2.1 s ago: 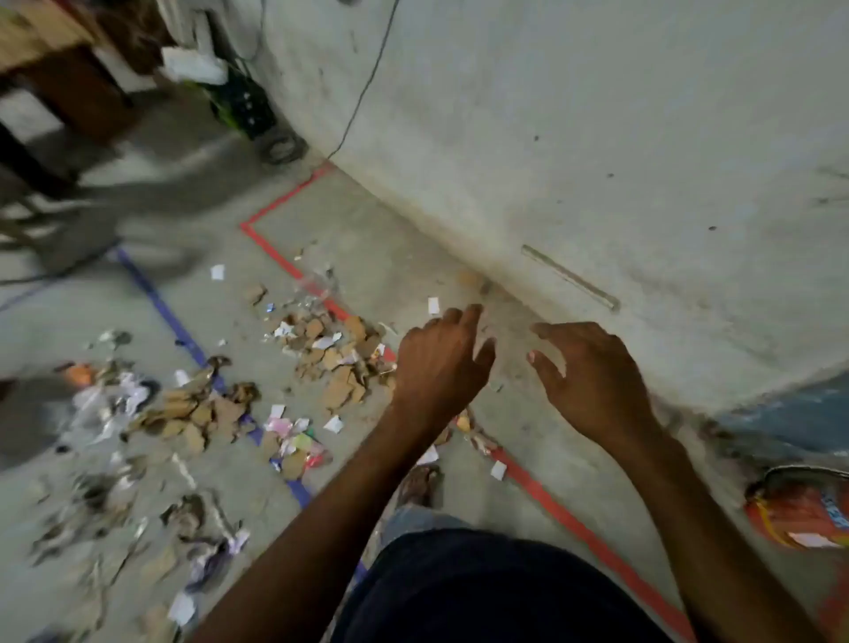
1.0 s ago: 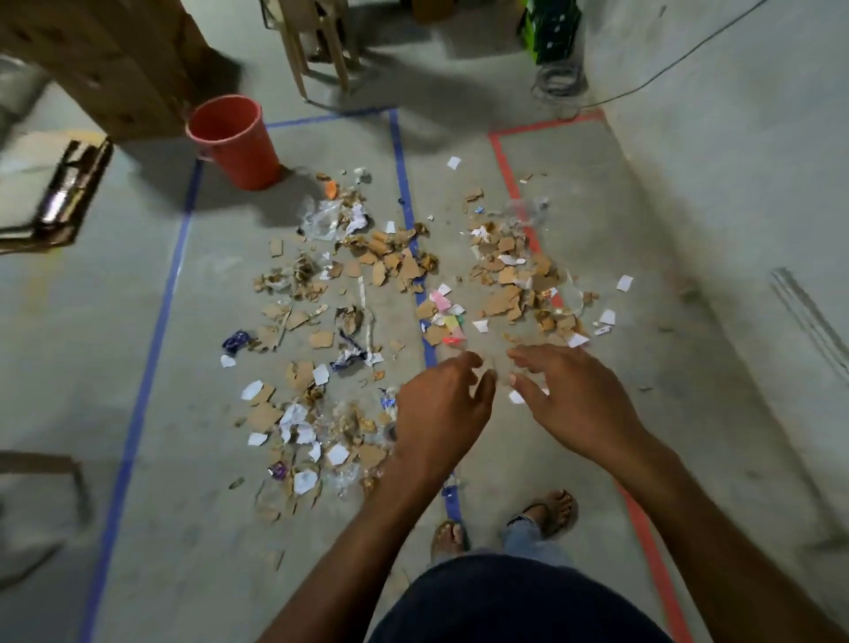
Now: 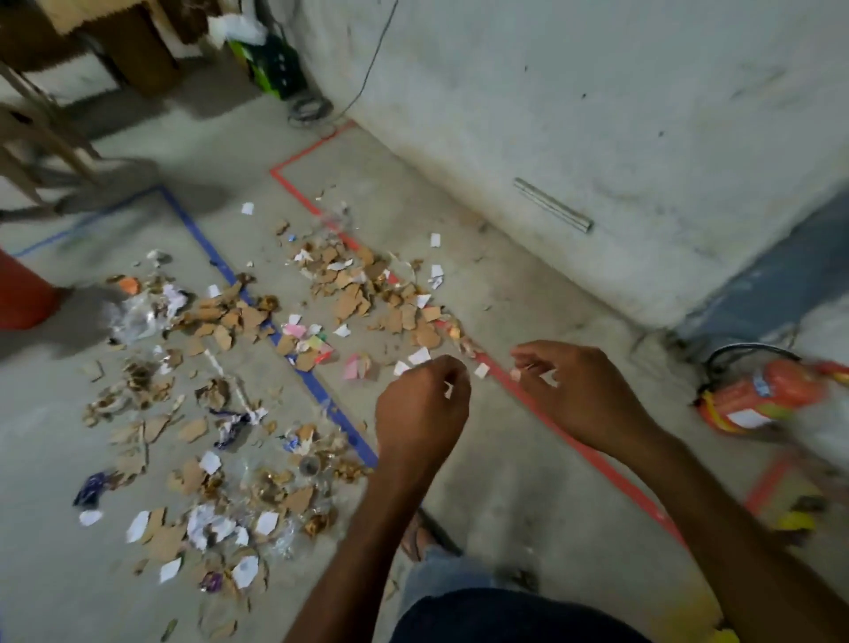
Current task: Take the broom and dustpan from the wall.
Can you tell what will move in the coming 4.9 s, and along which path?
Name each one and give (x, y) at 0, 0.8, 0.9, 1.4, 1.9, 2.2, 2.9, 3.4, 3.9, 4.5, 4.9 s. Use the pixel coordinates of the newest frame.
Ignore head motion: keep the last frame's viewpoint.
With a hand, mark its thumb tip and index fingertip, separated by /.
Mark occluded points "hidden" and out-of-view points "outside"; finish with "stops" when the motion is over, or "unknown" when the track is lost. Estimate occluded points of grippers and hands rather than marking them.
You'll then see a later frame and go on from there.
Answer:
left hand: (472, 369)/(473, 372) outside outside outside unknown
right hand: (525, 373)/(520, 355) outside outside outside unknown

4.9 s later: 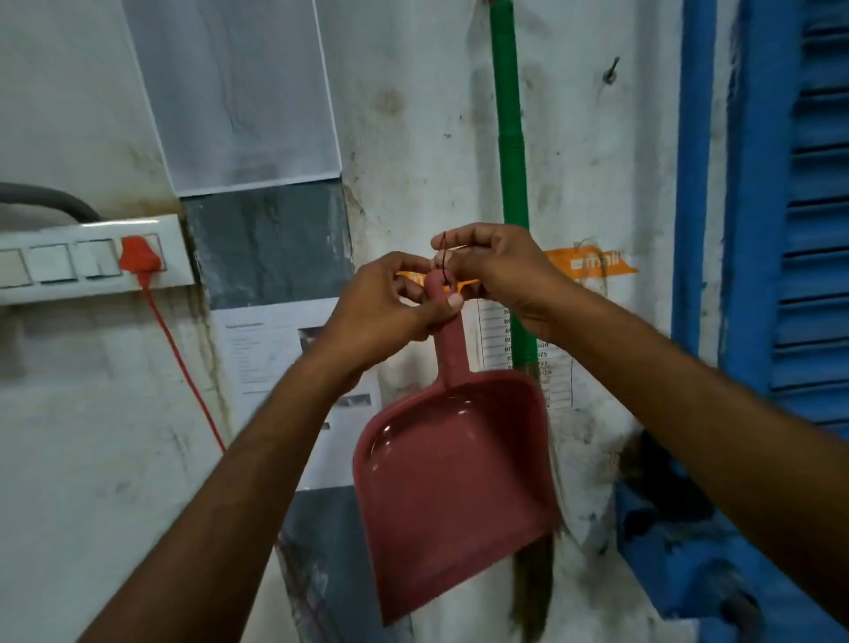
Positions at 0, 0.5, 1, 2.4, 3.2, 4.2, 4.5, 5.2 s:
red plastic dustpan: (454, 471) (430, 575) (455, 600) (449, 492) (424, 360) (523, 191) (525, 174) (428, 406)
green-handled grass broom: (524, 347) (524, 347) (524, 347) (524, 347) (528, 327) (532, 322) (532, 313) (567, 439)
left hand: (462, 300)/(435, 272) (422, 337)/(383, 301) (367, 496)/(390, 447) (443, 272)/(418, 302) (505, 168)/(484, 184) (509, 15)/(511, 13) outside (528, 198)/(501, 207)
right hand: (446, 260)/(437, 249) (408, 425)/(393, 401) (374, 511)/(395, 490) (451, 392)/(438, 370) (519, 129)/(515, 128) outside/(512, 12) outside (516, 135)/(507, 150)

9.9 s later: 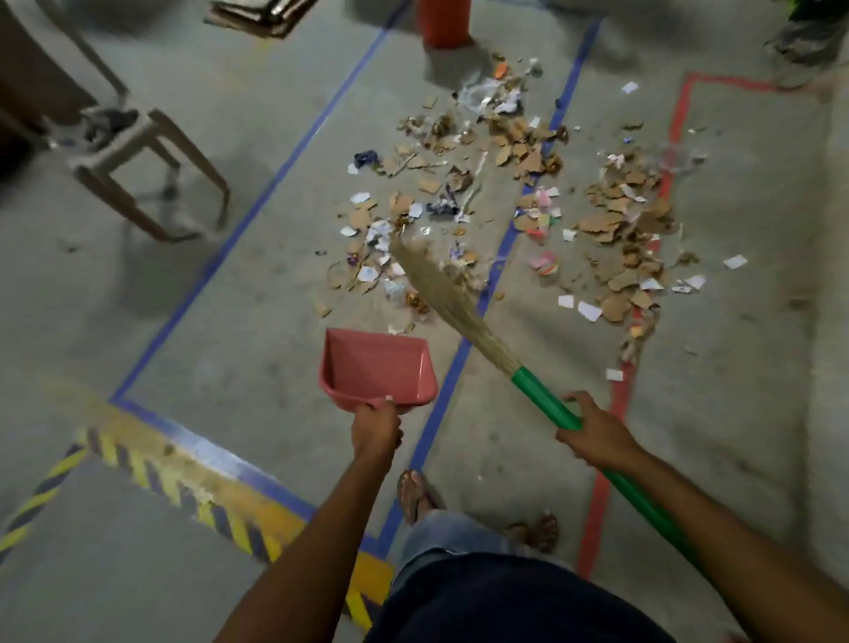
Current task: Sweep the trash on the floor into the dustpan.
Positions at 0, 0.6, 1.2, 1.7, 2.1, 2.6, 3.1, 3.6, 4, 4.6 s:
red plastic dustpan: (378, 371) (275, 471) (306, 467) (216, 506) (193, 482) (148, 446) (133, 406) (69, 397) (23, 403) (33, 382)
green-handled grass broom: (533, 388) (381, 467) (429, 392) (307, 474) (339, 414) (236, 428) (246, 360) (175, 366) (144, 360) (170, 329)
left hand: (381, 401)/(382, 414) (297, 491)/(306, 505) (326, 489)/(335, 502) (250, 515)/(255, 532) (212, 501)/(224, 515) (165, 470)/(167, 478) (145, 422)/(158, 434) (87, 406)/(98, 418) (46, 417)/(45, 430) (51, 395)/(54, 404)
right hand: (549, 436)/(555, 416) (408, 489)/(408, 466) (441, 413)/(447, 394) (341, 488)/(333, 462) (342, 438)/(352, 420) (252, 445)/(259, 427) (242, 381)/(261, 368) (184, 377)/(197, 363) (149, 386)/(158, 366) (161, 352)/(183, 337)

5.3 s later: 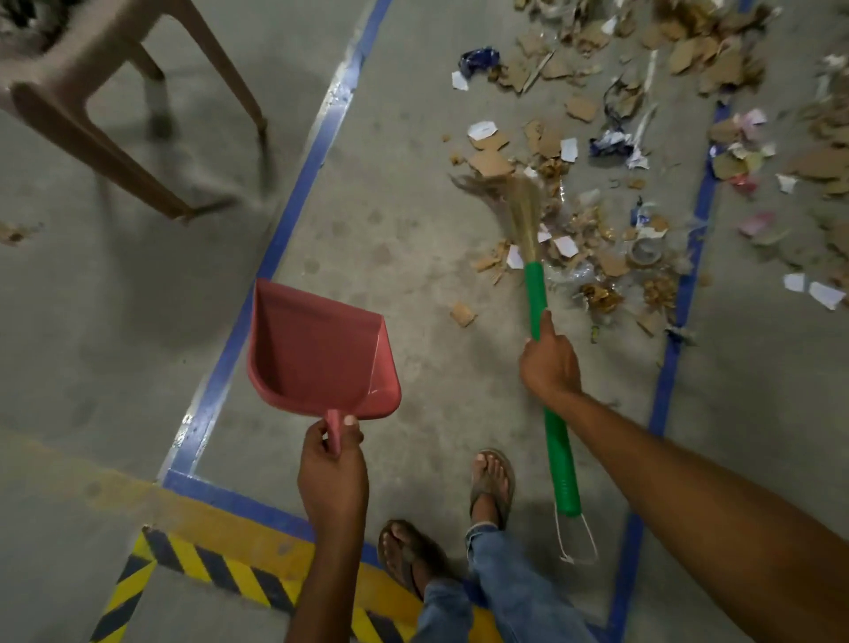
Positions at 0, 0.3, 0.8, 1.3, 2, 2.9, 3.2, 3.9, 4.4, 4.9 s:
red plastic dustpan: (322, 355) (424, 330) (506, 274) (606, 264) (613, 246) (738, 322) (728, 280) (709, 315) (731, 298) outside
green-handled grass broom: (536, 289) (542, 367) (675, 268) (696, 411) (678, 253) (757, 524) (752, 361) (685, 523) (777, 381) (754, 629)
pile of cardboard, paper and plastic scraps: (637, 166) (719, 134) (705, 144) (794, 99) (758, 148) (829, 119) outside outside outside outside
left hand: (345, 417)/(349, 424) (440, 387)/(433, 400) (501, 328)/(501, 341) (594, 315)/(573, 338) (597, 283)/(584, 296) (720, 353)/(683, 356) (696, 314)/(671, 323) (678, 339)/(651, 333) (708, 328)/(664, 324) (834, 457)/(773, 439)
right hand: (532, 342)/(552, 311) (567, 448)/(571, 401) (659, 312)/(680, 289) (658, 464)/(669, 463) (659, 269)/(652, 275) (709, 533)/(738, 536) (715, 402)/(749, 389) (646, 516)/(651, 527) (713, 449)/(763, 429) (710, 623)/(723, 637)

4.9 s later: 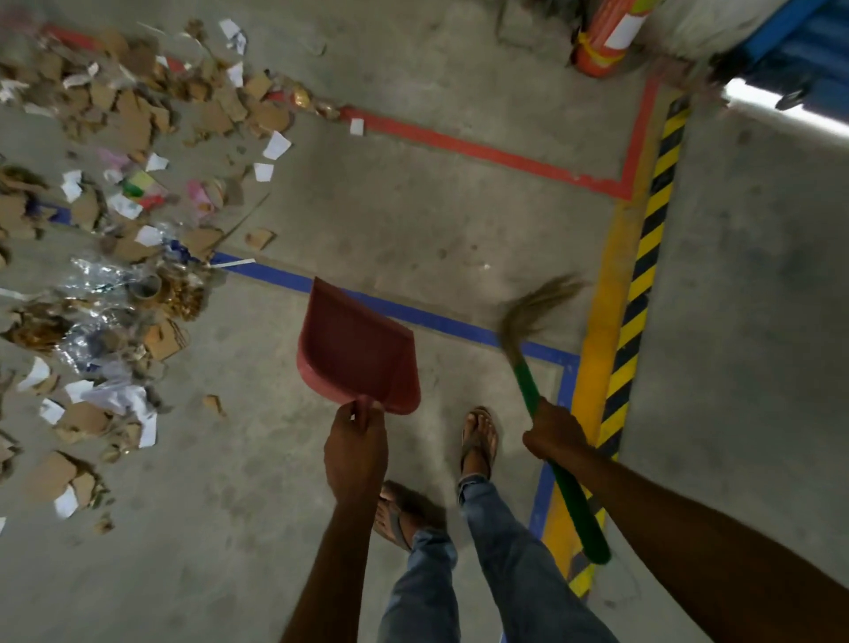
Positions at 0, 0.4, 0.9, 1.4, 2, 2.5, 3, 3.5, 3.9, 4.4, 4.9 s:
red plastic dustpan: (358, 351) (372, 297) (452, 186) (355, 139) (327, 54) outside outside outside outside outside outside
green-handled grass broom: (527, 384) (456, 298) (621, 234) (461, 170) (443, 120) (469, 28) outside outside outside outside outside
pile of cardboard, paper and plastic scraps: (119, 252) (188, 195) (214, 143) (182, 92) (180, 26) outside (188, 5) outside outside (98, 3) outside
left hand: (373, 397)/(369, 403) (403, 339)/(394, 348) (471, 220)/(453, 243) (372, 167)/(362, 183) (358, 89)/(350, 108) outside/(369, 26) outside/(381, 21) outside outside outside outside
right hand: (523, 432)/(535, 404) (510, 366)/(508, 317) (623, 300)/(646, 273) (496, 219)/(494, 185) (479, 143)/(469, 129) (559, 74)/(532, 39) (517, 22)/(522, 18) outside outside outside outside

